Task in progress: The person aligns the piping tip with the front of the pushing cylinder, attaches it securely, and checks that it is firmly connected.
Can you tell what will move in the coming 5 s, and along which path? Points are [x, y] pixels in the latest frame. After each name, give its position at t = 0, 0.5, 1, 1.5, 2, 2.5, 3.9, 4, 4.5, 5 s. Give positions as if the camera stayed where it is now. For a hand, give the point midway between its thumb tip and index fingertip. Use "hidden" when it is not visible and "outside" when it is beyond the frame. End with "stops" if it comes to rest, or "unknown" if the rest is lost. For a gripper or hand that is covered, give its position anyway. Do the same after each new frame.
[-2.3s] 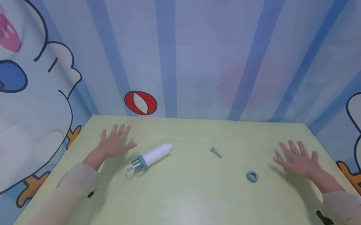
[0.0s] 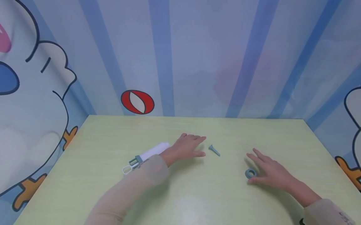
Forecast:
slender teal piping tip: [214, 150] [214, 150] [214, 150] [215, 152] [215, 150] [215, 148] [211, 152] [212, 152] [217, 156] [223, 160]
teal coupler ring: [251, 174] [251, 174] [251, 174] [251, 174] [251, 173] [251, 173] [233, 158] [231, 158] [223, 158] [220, 158]
left hand: [203, 143] [207, 142] [209, 143] [210, 144] [211, 142] [210, 141] [204, 146] [205, 147] [210, 150] [214, 152]
right hand: [242, 163] [243, 164] [243, 169] [244, 170] [244, 170] [243, 170] [227, 154] [225, 155] [218, 155] [215, 155]

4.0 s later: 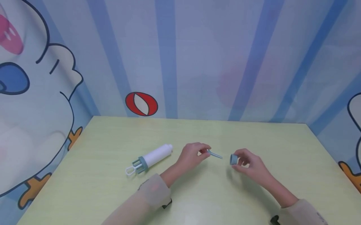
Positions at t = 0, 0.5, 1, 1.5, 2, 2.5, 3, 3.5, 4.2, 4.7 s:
slender teal piping tip: [215, 154] [220, 158] [225, 162] [226, 162] [225, 163] [225, 164] [228, 161] [230, 159] [234, 158] [235, 158]
teal coupler ring: [234, 160] [226, 160] [223, 161] [223, 161] [220, 162] [218, 163] [221, 160] [224, 159] [227, 158] [229, 157]
left hand: [208, 149] [213, 152] [217, 155] [217, 155] [215, 156] [213, 156] [197, 150] [177, 146] [168, 148] [167, 149]
right hand: [228, 157] [220, 157] [218, 158] [217, 157] [215, 158] [213, 160] [216, 157] [218, 156] [222, 155] [223, 155]

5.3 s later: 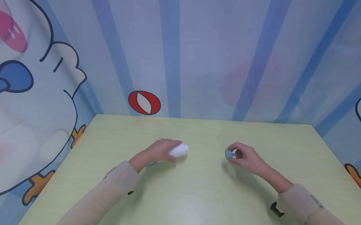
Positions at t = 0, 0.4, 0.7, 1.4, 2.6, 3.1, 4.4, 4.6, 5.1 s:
white piping cylinder with plunger: [166, 155] [174, 156] [179, 158] [187, 161] stops
slender teal piping tip: [235, 154] [232, 155] [228, 157] [221, 159] stops
teal coupler ring: [228, 154] [225, 155] [222, 157] [215, 159] [213, 162] stops
left hand: [179, 149] [187, 152] [192, 154] [198, 157] stops
right hand: [224, 152] [221, 153] [218, 155] [211, 157] [209, 160] [208, 158] [208, 156] [209, 153] [210, 156]

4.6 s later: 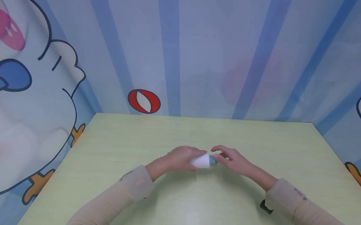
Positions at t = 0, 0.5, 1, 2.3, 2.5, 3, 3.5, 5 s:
white piping cylinder with plunger: [188, 161] [188, 161] [187, 161] [187, 162] [187, 161] [188, 151] [191, 146] [191, 143]
slender teal piping tip: [221, 160] [221, 160] [221, 160] [219, 162] [219, 161] [218, 153] [217, 147] [219, 146]
teal coupler ring: [213, 161] [213, 160] [212, 160] [211, 162] [211, 161] [210, 152] [211, 146] [211, 145]
left hand: [200, 158] [200, 158] [200, 158] [200, 160] [199, 158] [199, 151] [200, 147] [195, 141]
right hand: [209, 152] [210, 155] [209, 155] [208, 157] [207, 156] [207, 148] [208, 144] [224, 142]

